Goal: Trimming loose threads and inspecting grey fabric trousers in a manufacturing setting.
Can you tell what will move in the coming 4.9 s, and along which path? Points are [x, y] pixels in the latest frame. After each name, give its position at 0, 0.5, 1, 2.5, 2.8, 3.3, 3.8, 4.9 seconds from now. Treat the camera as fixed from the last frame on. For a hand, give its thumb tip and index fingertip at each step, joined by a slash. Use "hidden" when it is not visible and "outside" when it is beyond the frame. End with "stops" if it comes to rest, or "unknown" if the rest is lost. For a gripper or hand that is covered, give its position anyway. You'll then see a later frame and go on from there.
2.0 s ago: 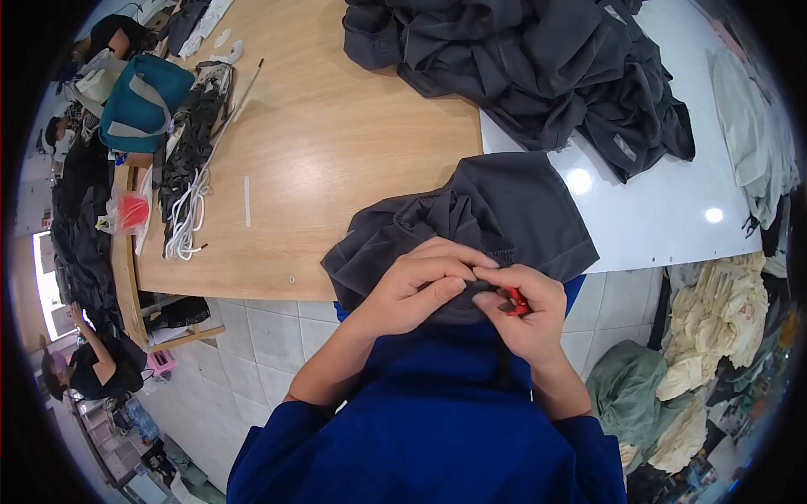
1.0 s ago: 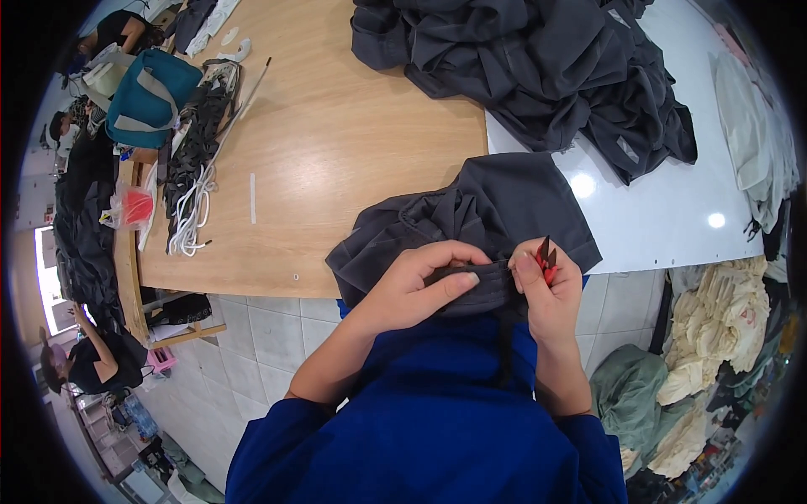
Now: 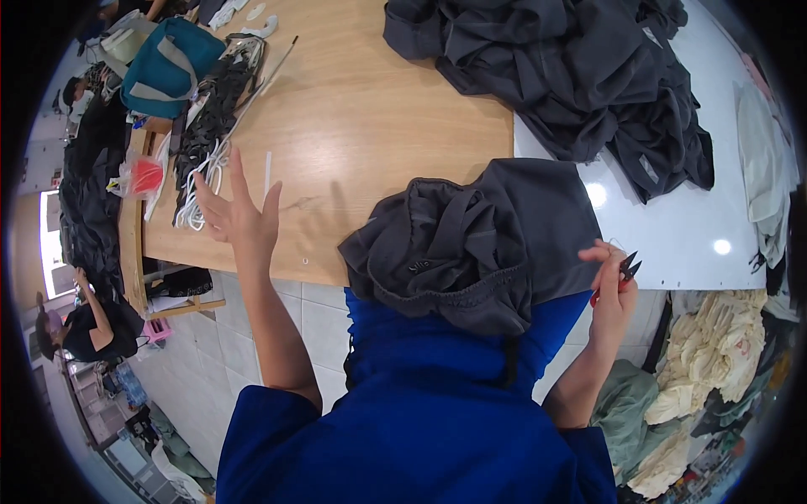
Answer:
dark grey shorts: [473, 246] [473, 246] [485, 243] [466, 207] [445, 202] [452, 219] [468, 221] [477, 220]
red thread snips: [624, 272] [688, 286] [514, 303] [602, 257] [547, 247] [541, 235] [540, 300] [525, 297]
left hand: [269, 182]/[245, 157] [347, 198]/[345, 182] [408, 246]/[392, 237] [454, 203]/[457, 182] [428, 237]/[426, 221] [440, 258]/[430, 251] [450, 230]/[438, 205] [471, 255]/[445, 208]
right hand: [611, 254]/[598, 244] [679, 271]/[697, 256] [517, 304]/[498, 277] [598, 264]/[602, 241] [542, 259]/[543, 231] [537, 239]/[542, 215] [522, 291]/[543, 257] [510, 282]/[518, 263]

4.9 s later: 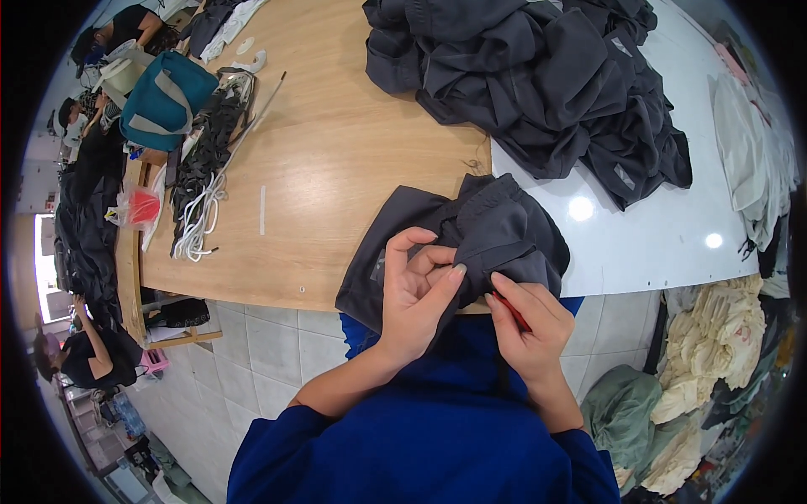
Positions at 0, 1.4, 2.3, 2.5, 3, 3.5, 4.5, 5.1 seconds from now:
dark grey shorts: [460, 242] [473, 225] [470, 230] [468, 230] [453, 239] [442, 233] [448, 256] [455, 245]
red thread snips: [509, 309] [530, 293] [527, 296] [533, 297] [539, 256] [531, 275] [540, 229] [540, 296]
left hand: [456, 275]/[430, 233] [480, 262]/[472, 256] [474, 270]/[471, 270] [471, 266]/[467, 265] [411, 214]/[404, 194] [508, 255]/[508, 242] [454, 297]/[459, 299] [472, 283]/[471, 289]
right hand: [495, 297]/[499, 278] [513, 293]/[527, 267] [513, 291]/[524, 270] [514, 289]/[528, 266] [519, 257]/[545, 232] [509, 268]/[515, 250] [529, 225]/[522, 202] [502, 295]/[504, 268]

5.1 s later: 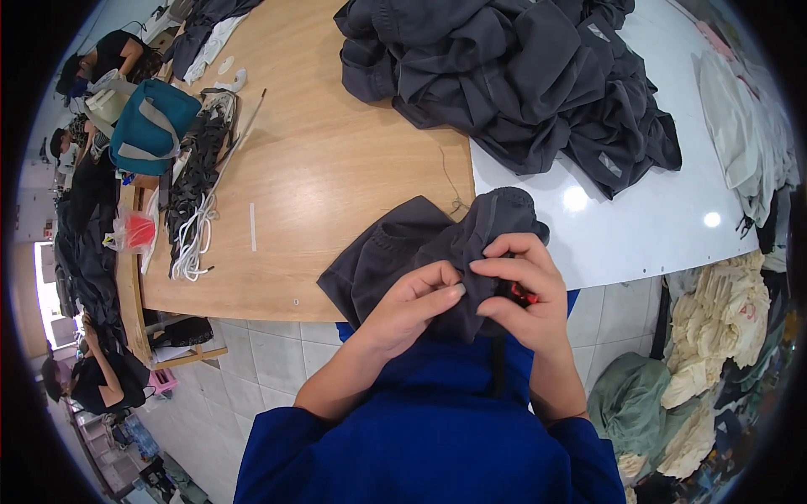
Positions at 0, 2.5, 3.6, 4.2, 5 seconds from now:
dark grey shorts: [435, 249] [429, 260] [428, 266] [427, 270] [428, 273]
red thread snips: [523, 295] [525, 327] [526, 332] [523, 338] [519, 332]
left hand: [455, 286]/[455, 291] [472, 301]/[461, 310] [473, 299]/[467, 312] [475, 301]/[469, 313] [471, 299]/[496, 290]
right hand: [485, 296]/[484, 269] [480, 304]/[484, 291] [482, 304]/[488, 295] stops

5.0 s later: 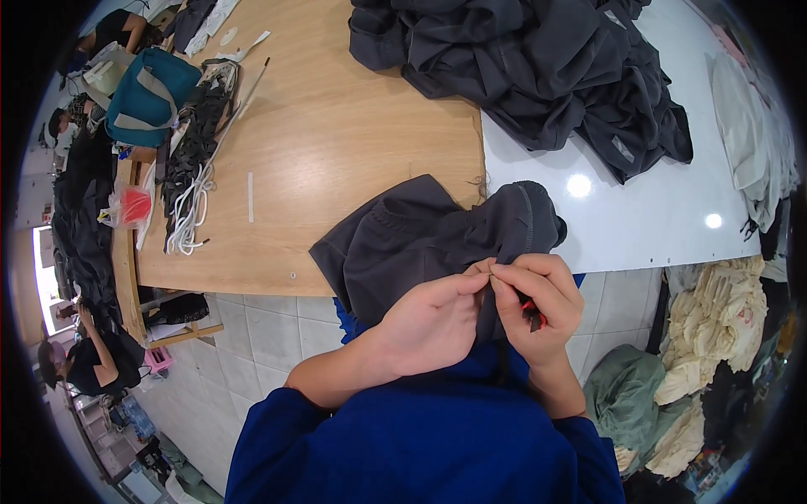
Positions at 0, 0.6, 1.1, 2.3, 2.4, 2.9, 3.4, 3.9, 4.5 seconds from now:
red thread snips: [531, 312] [529, 312] [530, 314] [542, 332] [542, 333] [546, 338] [552, 334] [538, 303] hidden
left hand: [480, 275]/[507, 266] [482, 277]/[504, 263] [481, 280]/[500, 261] [492, 294]/[496, 272] [494, 295]/[495, 277] [494, 303]/[497, 283] [487, 302]/[484, 290] [487, 300]/[496, 274] unknown
right hand: [495, 277]/[504, 268] [496, 280]/[502, 271] [496, 280]/[502, 272] [498, 292]/[503, 284] [500, 293]/[504, 287] [499, 299]/[504, 292] [503, 300]/[511, 288] [517, 326]/[535, 272] [482, 330]/[498, 289]

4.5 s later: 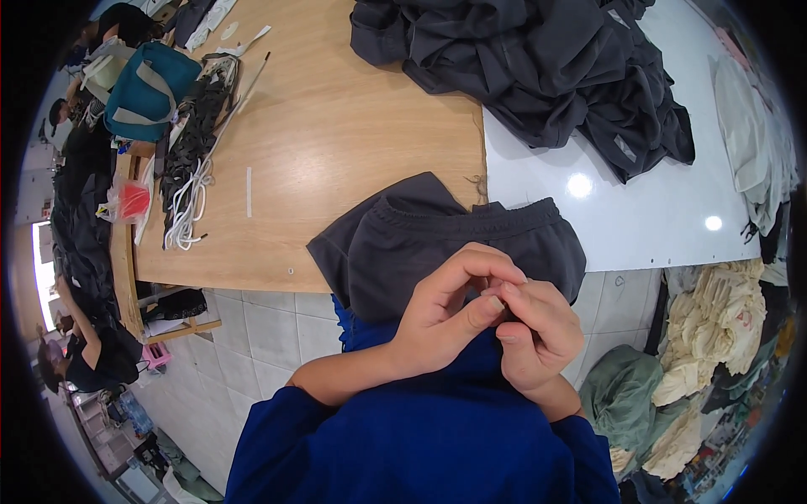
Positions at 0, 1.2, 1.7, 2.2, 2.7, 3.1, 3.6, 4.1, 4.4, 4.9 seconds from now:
red thread snips: hidden hidden [542, 290] hidden hidden hidden hidden [535, 299] [496, 311] [495, 307]
right hand: [482, 329]/[499, 288] [487, 326]/[503, 288] [495, 323]/[512, 291] [491, 319]/[507, 298] [489, 317]/[505, 302] [489, 315]/[504, 301] [486, 316]/[502, 301] [536, 312]/[524, 273] [511, 319]/[480, 278] [510, 316]/[478, 288]

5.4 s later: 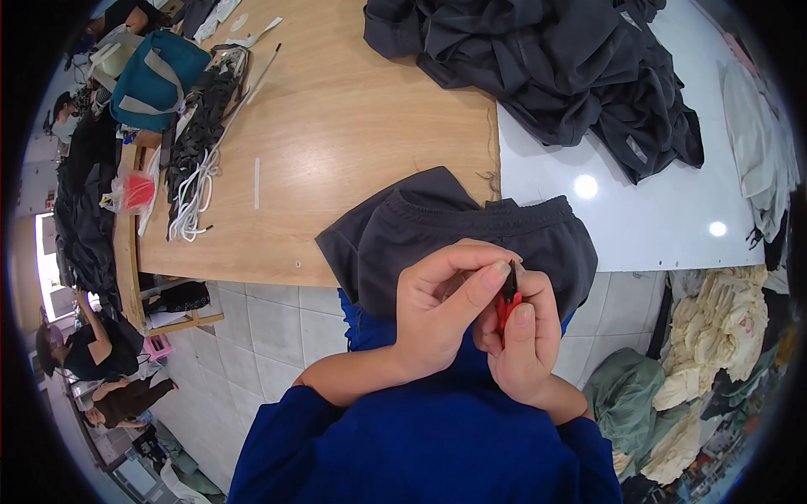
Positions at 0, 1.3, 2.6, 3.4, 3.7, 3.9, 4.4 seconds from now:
dark grey shorts: [444, 233] [444, 233] [444, 233] [444, 233] [444, 233] [444, 233] [467, 248]
red thread snips: [509, 300] hidden [507, 296] [514, 298] [628, 270] [655, 269] [600, 257]
left hand: [492, 272]/[508, 257] [491, 266]/[506, 252] [490, 269]/[506, 255] [487, 270]/[508, 256] [420, 237]/[437, 231] [407, 225]/[420, 223] [433, 217]/[445, 205]

